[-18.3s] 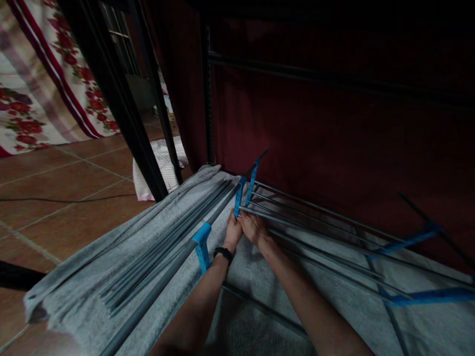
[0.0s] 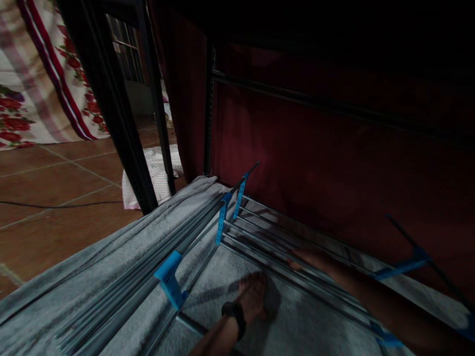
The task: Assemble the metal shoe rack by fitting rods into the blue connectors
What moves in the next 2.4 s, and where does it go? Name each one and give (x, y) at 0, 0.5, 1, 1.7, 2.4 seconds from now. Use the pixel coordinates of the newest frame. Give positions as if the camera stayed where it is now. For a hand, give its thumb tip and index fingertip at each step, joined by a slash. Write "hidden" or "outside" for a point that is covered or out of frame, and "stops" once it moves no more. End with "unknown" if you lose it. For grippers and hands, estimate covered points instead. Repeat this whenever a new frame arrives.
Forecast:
thin gray metal rod: hidden hidden (314, 233) (464, 240) (340, 246)
left hand: (268, 324)/(265, 275) (269, 323)/(265, 275) (264, 317)/(264, 275) (264, 312)/(266, 276) (278, 281)/(282, 283)

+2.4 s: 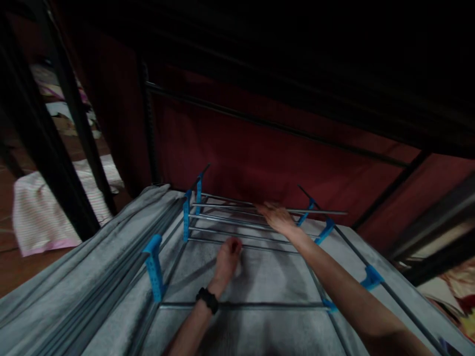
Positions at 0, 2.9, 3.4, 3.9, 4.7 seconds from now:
thin gray metal rod: (269, 208) (254, 195) (250, 193) stops
right hand: (262, 212)/(254, 207) (255, 196)/(249, 190) (263, 197)/(258, 193) unknown

